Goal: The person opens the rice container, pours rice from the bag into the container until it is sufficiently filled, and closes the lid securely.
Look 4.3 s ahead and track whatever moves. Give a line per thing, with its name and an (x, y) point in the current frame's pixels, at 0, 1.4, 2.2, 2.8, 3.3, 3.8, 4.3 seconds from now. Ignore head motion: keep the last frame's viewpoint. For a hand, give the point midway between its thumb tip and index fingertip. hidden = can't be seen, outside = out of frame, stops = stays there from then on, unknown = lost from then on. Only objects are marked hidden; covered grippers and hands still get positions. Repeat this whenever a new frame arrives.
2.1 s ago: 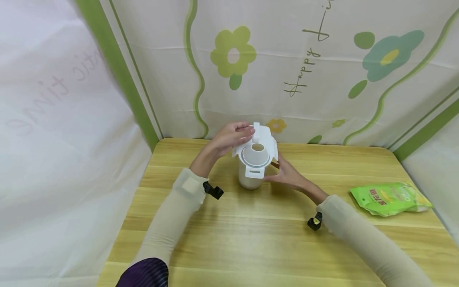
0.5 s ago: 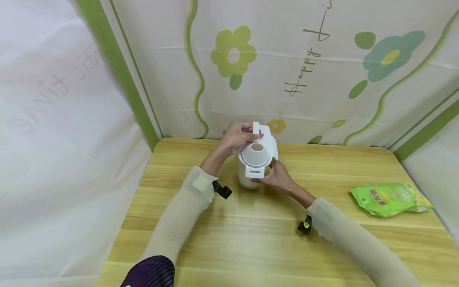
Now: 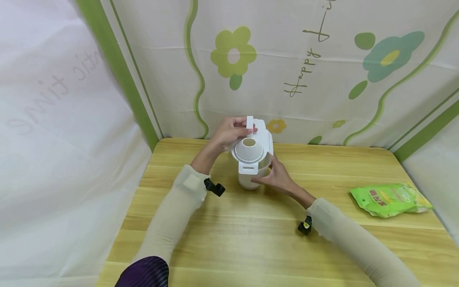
white container lid with spout: (251, 144) (193, 148) (188, 156) (186, 161) stops
left hand: (252, 125) (193, 130) (187, 142) (186, 147) (186, 147) (185, 146) (183, 143)

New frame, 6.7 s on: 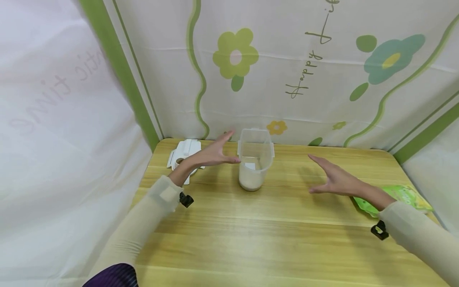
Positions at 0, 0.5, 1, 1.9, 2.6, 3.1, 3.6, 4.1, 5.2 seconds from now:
green rice bag: (397, 197) (397, 197) (397, 197) (397, 197) (388, 203) (386, 202) (386, 201) (384, 197) (381, 191)
left hand: (238, 144) (246, 147) stops
right hand: (310, 173) (328, 176) (352, 184) (382, 195) (388, 200) (386, 202) (388, 203) (389, 200) (394, 194)

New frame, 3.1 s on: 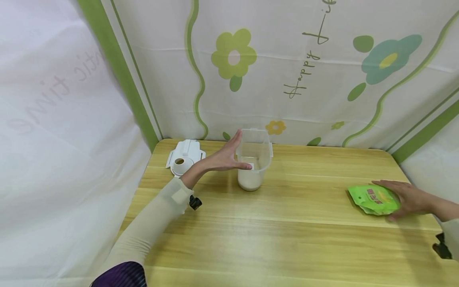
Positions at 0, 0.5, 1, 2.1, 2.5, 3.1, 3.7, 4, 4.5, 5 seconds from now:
green rice bag: (382, 200) (382, 199) (381, 196) (377, 190) (375, 188) (369, 179) (365, 171) (362, 167) (353, 159) (342, 153)
right hand: (384, 202) (386, 203) (388, 200) (393, 194) (386, 194) (379, 184) (374, 175) (371, 171) (362, 162) (350, 156)

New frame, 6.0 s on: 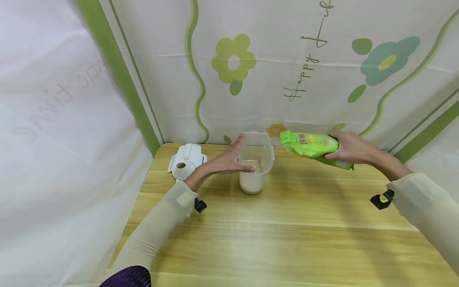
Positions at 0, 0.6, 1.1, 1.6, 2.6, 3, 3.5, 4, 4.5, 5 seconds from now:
green rice bag: (316, 147) (302, 142) (292, 139) (284, 138) (277, 138) (276, 138) (274, 138) stops
right hand: (325, 147) (314, 143) (306, 141) (300, 140) (295, 139) (295, 138) (292, 137) (291, 135) stops

